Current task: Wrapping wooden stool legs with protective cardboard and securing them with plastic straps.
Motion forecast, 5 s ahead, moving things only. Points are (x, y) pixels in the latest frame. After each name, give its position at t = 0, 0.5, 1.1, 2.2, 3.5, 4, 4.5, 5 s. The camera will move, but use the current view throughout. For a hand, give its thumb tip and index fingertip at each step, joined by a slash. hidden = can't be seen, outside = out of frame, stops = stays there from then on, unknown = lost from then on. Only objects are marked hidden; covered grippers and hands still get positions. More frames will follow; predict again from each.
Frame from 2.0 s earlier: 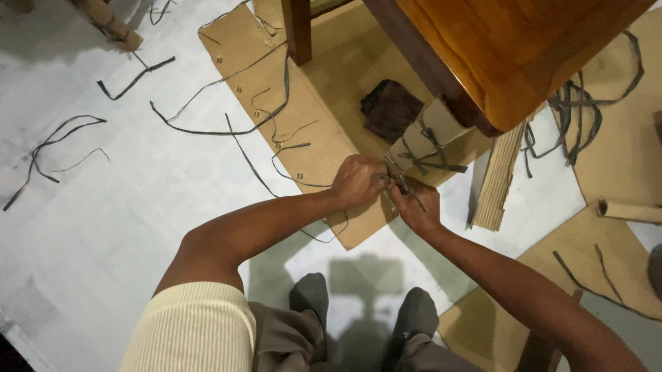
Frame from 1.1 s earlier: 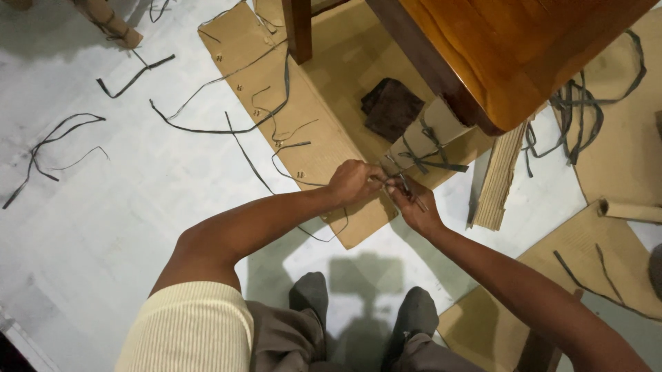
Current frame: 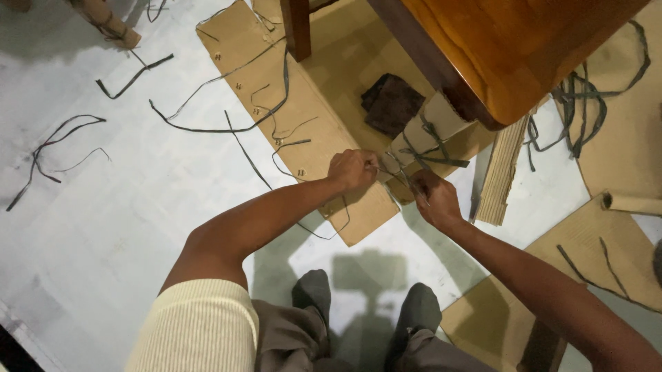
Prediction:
dark plastic strap: (333, 237) (333, 237) (333, 237) (384, 190) (398, 189) (387, 179) (395, 176) (393, 182)
left hand: (375, 170)/(375, 172) (372, 180)/(377, 177) (337, 196)/(342, 192) (383, 191)/(380, 190) (378, 185)/(373, 157) (381, 178)/(375, 162) (385, 179)/(369, 153) (374, 189)/(375, 160)
right hand: (412, 187)/(415, 180) (413, 174)/(418, 167) (428, 189)/(422, 184) (405, 202)/(395, 192) (406, 191)/(404, 189) (377, 187)/(378, 189) (419, 170)/(421, 175) (407, 180)/(418, 189)

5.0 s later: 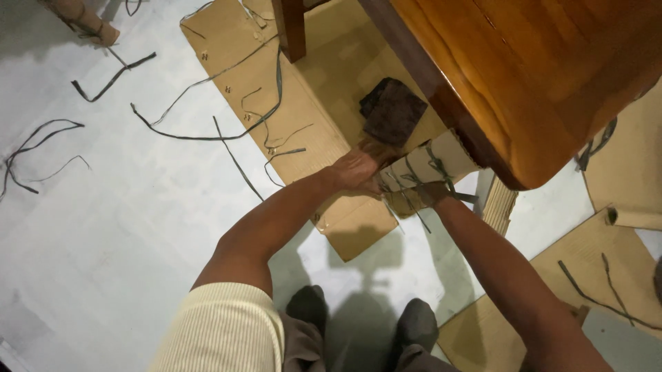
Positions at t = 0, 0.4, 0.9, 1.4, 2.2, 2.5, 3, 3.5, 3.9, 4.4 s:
dark plastic strap: (395, 192) (395, 192) (396, 190) (380, 208) (369, 217) (372, 216) (371, 224) stops
left hand: (375, 201)/(377, 169) (383, 191)/(369, 170) (383, 195)/(364, 190) (383, 209)/(378, 206) (365, 224)/(367, 221) (371, 227)/(373, 222) (371, 231)/(373, 227) (371, 234)/(371, 227) (371, 236)/(374, 223) (362, 239)/(366, 235)
right hand: (409, 184)/(420, 193) (414, 186)/(423, 196) (423, 195)/(416, 197) (381, 227)/(380, 226) (372, 239)/(368, 239) (371, 239)/(367, 240) (368, 246)/(365, 251) (372, 228)/(374, 225) (378, 234)/(379, 231) (375, 236)/(372, 231)

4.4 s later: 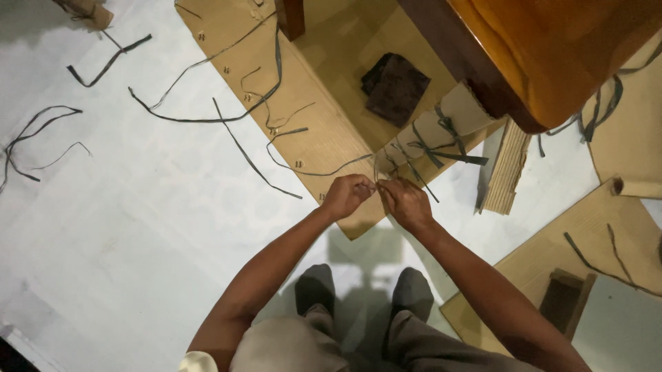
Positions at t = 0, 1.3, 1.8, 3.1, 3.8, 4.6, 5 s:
left hand: (370, 193)/(374, 189) (375, 186)/(383, 177) (374, 177)/(371, 176) (375, 181)/(373, 182) (371, 165)/(376, 172) (383, 172)/(384, 172) (383, 173)/(384, 173)
right hand: (383, 189)/(380, 183) (380, 182)/(382, 183) (390, 180)/(397, 181) (393, 182)/(392, 181) (387, 178)/(387, 175) (385, 172)/(396, 182) (386, 176)/(396, 180)

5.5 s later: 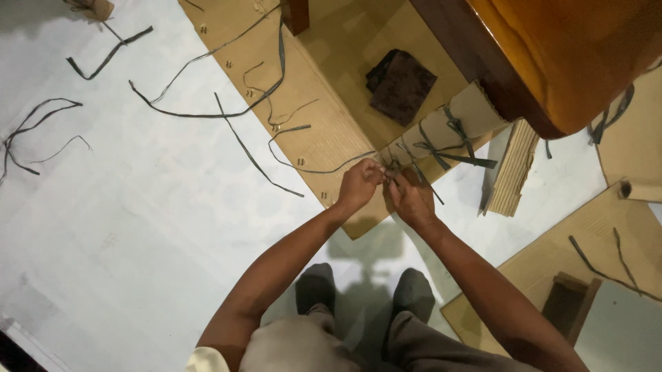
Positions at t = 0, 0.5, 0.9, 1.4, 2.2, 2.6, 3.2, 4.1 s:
right hand: (388, 182)/(388, 178) (390, 181)/(388, 177) (390, 177)/(389, 175) (387, 176)/(394, 174) (390, 179)/(391, 178) (392, 183)/(387, 179) (404, 175)/(403, 174) (391, 180)/(393, 173)

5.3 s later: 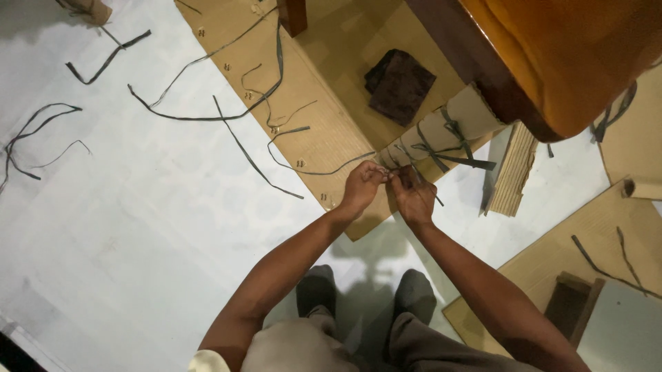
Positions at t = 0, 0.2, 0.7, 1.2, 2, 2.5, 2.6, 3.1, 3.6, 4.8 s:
varnished wooden chair: (532, 46) (532, 46) (532, 46) (532, 46) (532, 46) (532, 46) (532, 46) (532, 46) (532, 46) outside
dark plastic strap: (386, 170) (386, 169) (387, 172) (386, 170) (386, 171) (389, 171) (390, 171) (390, 166) (390, 183) (390, 183)
left hand: (381, 173)/(385, 170) (382, 173)/(384, 171) (384, 176)/(386, 172) (381, 180)/(386, 170) (381, 175)/(384, 170) (379, 170)/(381, 167) (379, 169)/(380, 166) (370, 164)/(373, 160) (331, 92)/(330, 86) outside
right hand: (389, 175)/(398, 180) (386, 176)/(395, 177) (388, 181)/(394, 178) (390, 179)/(389, 177) (389, 179)/(397, 181) (400, 181)/(401, 185) (398, 182)/(401, 187) (421, 179)/(419, 179) (560, 130)/(562, 122) (642, 107)/outside

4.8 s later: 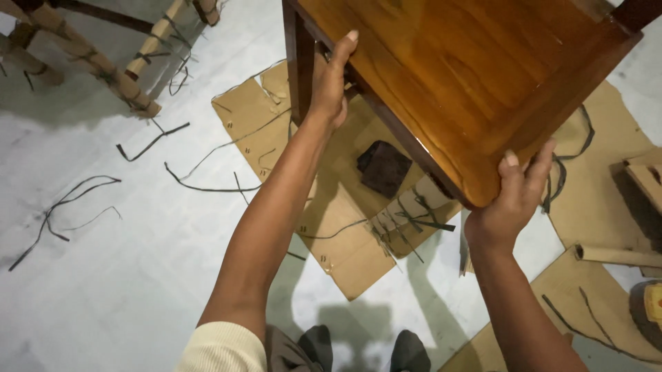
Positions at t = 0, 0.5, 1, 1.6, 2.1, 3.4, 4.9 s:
varnished wooden chair: (455, 72) (453, 66) (452, 68) (448, 69) (450, 57) (447, 65) (452, 76)
left hand: (351, 45)/(344, 33) (355, 46)/(338, 49) (353, 49)/(337, 49) (347, 49)/(342, 46) (358, 39)/(346, 30) (397, 73)/(347, 79) (292, 31)/(301, 40)
right hand: (512, 164)/(542, 129) (511, 165)/(546, 130) (510, 167)/(547, 134) (512, 175)/(547, 144) (527, 147)/(559, 104) (592, 127)/(588, 75) (619, 131)/(605, 131)

